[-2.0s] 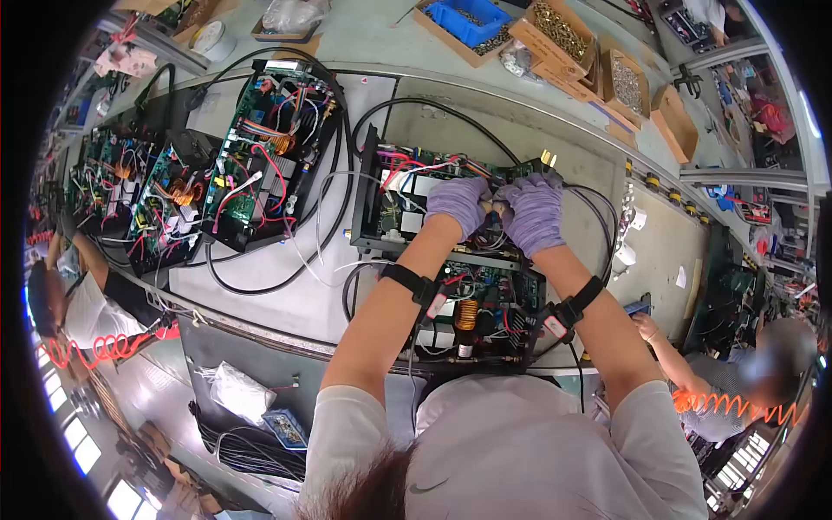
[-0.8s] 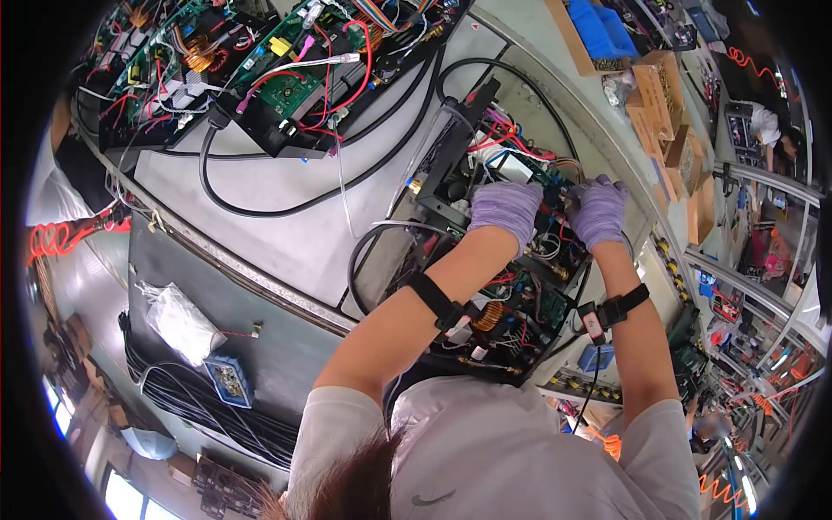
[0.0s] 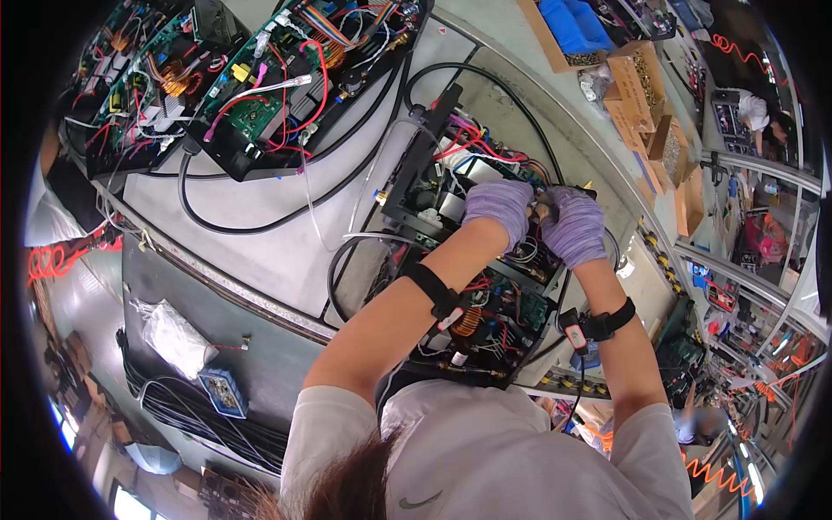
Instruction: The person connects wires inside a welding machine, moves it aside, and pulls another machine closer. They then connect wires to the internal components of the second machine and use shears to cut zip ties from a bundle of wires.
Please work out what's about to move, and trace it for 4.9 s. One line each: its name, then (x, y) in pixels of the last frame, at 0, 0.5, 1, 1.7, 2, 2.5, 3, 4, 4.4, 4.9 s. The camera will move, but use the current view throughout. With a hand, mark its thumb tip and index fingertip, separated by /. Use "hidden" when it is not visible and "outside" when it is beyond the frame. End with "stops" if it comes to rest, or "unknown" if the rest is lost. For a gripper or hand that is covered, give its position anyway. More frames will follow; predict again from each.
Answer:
thin internal wires with connector: (538, 208) (530, 200) (530, 200) (542, 212) (552, 228) (587, 265) (593, 287) (598, 270) stops
left hand: (524, 207)/(521, 199) (489, 210)/(494, 193) (495, 216)/(496, 196) (509, 221)/(510, 209) (527, 243)/(527, 225) (573, 263)/(572, 252) (586, 286)/(585, 275) (579, 282)/(584, 270) stops
right hand: (543, 211)/(548, 196) (543, 211)/(548, 197) (541, 205)/(544, 200) (547, 217)/(552, 207) (557, 229)/(562, 223) (588, 271)/(592, 259) (597, 291)/(603, 281) (604, 269)/(608, 260) stops

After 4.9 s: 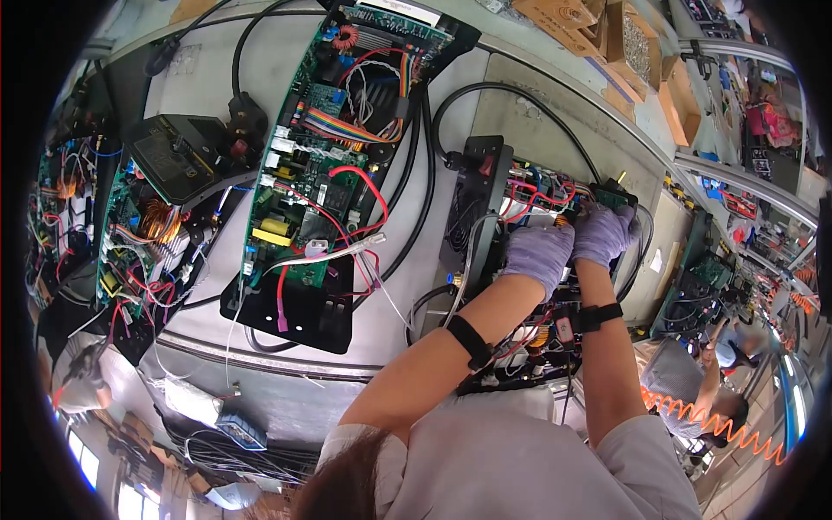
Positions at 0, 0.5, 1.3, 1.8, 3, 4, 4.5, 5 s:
thin internal wires with connector: (575, 222) (583, 224) (581, 244) (581, 246) (581, 220) (580, 218) (584, 225) (634, 272)
left hand: (554, 248)/(558, 233) (565, 245)/(562, 231) (577, 244)/(573, 228) (576, 247)/(573, 234) (561, 241)/(561, 228) (560, 248)/(563, 229) (566, 245)/(568, 228) (629, 280)/(622, 263)
right hand: (588, 217)/(585, 207) (594, 225)/(597, 211) (590, 248)/(591, 234) (593, 259)/(597, 234) (584, 221)/(585, 207) (585, 211)/(589, 212) (596, 219)/(599, 211) (646, 269)/(652, 258)

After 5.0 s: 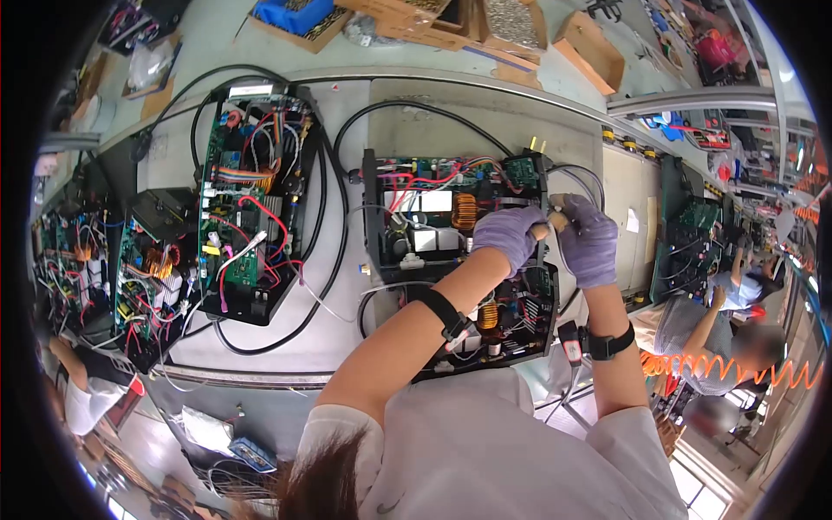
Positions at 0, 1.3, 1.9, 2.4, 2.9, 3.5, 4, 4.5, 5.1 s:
thin internal wires with connector: (549, 221) (535, 235) (533, 213) (500, 206) (502, 219) (498, 218) (495, 215) (484, 208) (478, 202)
left hand: (547, 232)/(538, 219) (535, 239)/(529, 231) (527, 224)/(520, 213) (489, 206)/(479, 190) (496, 232)/(490, 214) (494, 219)/(484, 211) (485, 217)/(479, 211) (451, 234)/(450, 221) (461, 225)/(456, 214)
right hand: (556, 213)/(559, 200) (564, 252)/(579, 254) (547, 199)/(546, 197) (519, 202)/(519, 193) (510, 197)/(512, 183) (516, 224)/(508, 202) (505, 215)/(499, 200) (498, 190)/(504, 183) (494, 194)/(494, 179)

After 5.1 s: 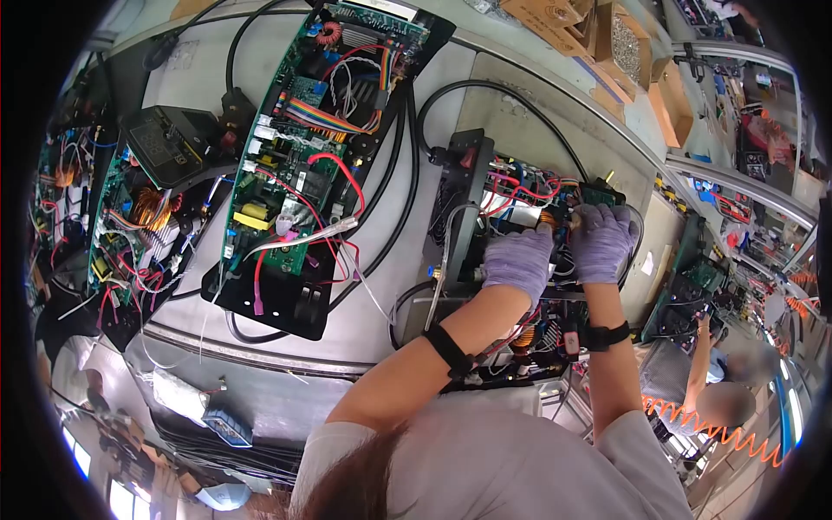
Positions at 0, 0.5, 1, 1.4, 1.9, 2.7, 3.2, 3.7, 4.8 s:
left hand: (543, 248)/(539, 233) (552, 249)/(551, 235) (548, 239)/(548, 219) (546, 234)/(544, 221) (545, 235)/(545, 222) (547, 239)/(547, 221) (557, 232)/(558, 220) (559, 237)/(559, 225) (538, 232)/(539, 217)
right hand: (577, 223)/(583, 209) (570, 244)/(574, 229) (580, 225)/(584, 215) (574, 216)/(578, 206) (572, 214)/(573, 202) (573, 201)/(575, 194) (579, 230)/(579, 216) (579, 244)/(582, 226) (576, 220)/(582, 207)

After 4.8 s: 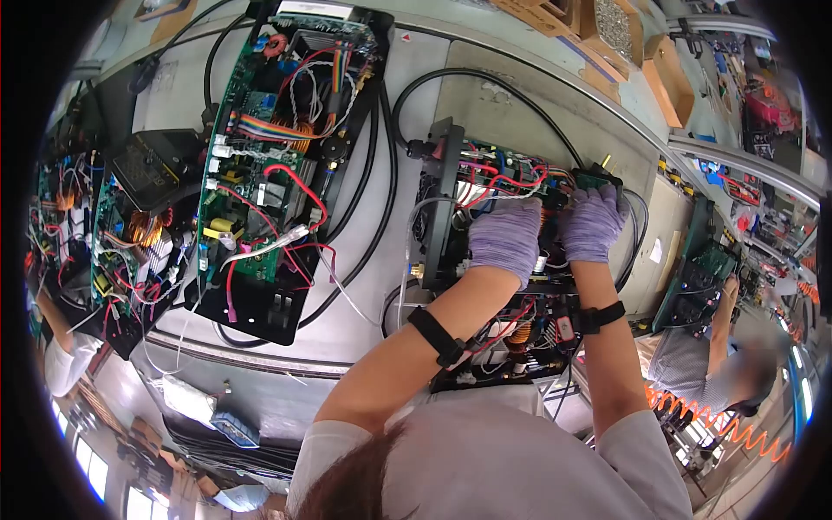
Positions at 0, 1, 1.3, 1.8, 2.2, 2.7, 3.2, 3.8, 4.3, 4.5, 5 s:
thin internal wires with connector: (554, 212) (556, 204) (557, 203) (556, 206) (561, 205) (571, 218) (564, 213) (549, 215) stops
left hand: (525, 224)/(527, 208) (526, 228)/(528, 210) (528, 230)/(530, 209) (530, 234)/(532, 210) (538, 228)/(539, 207) (558, 223)/(557, 213) (552, 217)/(549, 194) (515, 242)/(524, 213) stops
right hand: (570, 209)/(575, 195) (566, 197)/(569, 188) (566, 199)/(567, 197) (565, 198)/(568, 194) (570, 207)/(570, 197) (581, 224)/(583, 212) (571, 219)/(575, 205) (567, 204)/(570, 191) stops

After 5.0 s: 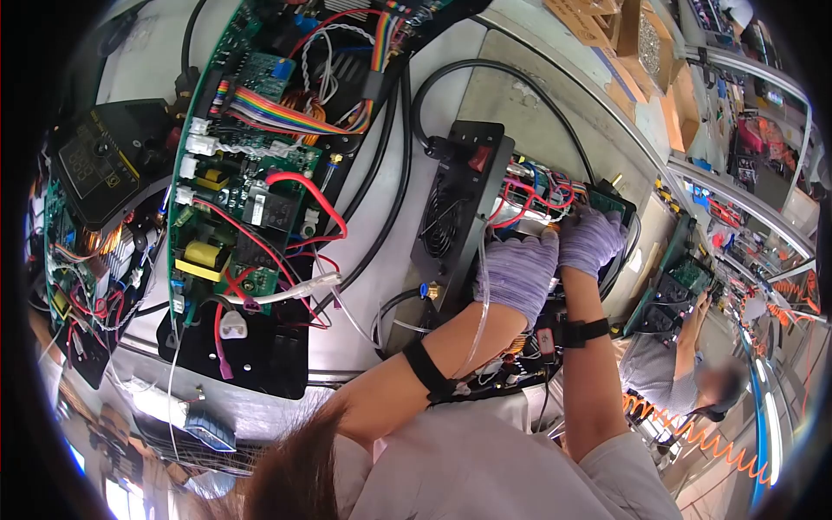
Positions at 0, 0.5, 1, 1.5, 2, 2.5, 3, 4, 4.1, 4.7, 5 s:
thin internal wires with connector: (562, 227) (558, 230) (558, 230) (572, 246) (576, 247) (560, 246) (560, 246) (560, 246) (560, 246) hidden hidden
left hand: (536, 263)/(543, 234) (537, 261)/(542, 238) (537, 261)/(540, 242) (540, 259)/(543, 240) (580, 257)/(571, 247) (564, 279)/(563, 269) (538, 248)/(551, 257) (556, 321)/(553, 303) (557, 324)/(556, 303) (516, 296)/(529, 282) (510, 302)/(529, 279)
right hand: (573, 219)/(577, 207) (573, 224)/(575, 210) (572, 230)/(574, 214) (588, 263)/(595, 239) (598, 260)/(618, 235) (591, 235)/(603, 215) (597, 272)/(609, 246) (576, 342)/(591, 324) (578, 341)/(592, 323) (585, 230)/(589, 216) (576, 224)/(582, 210)

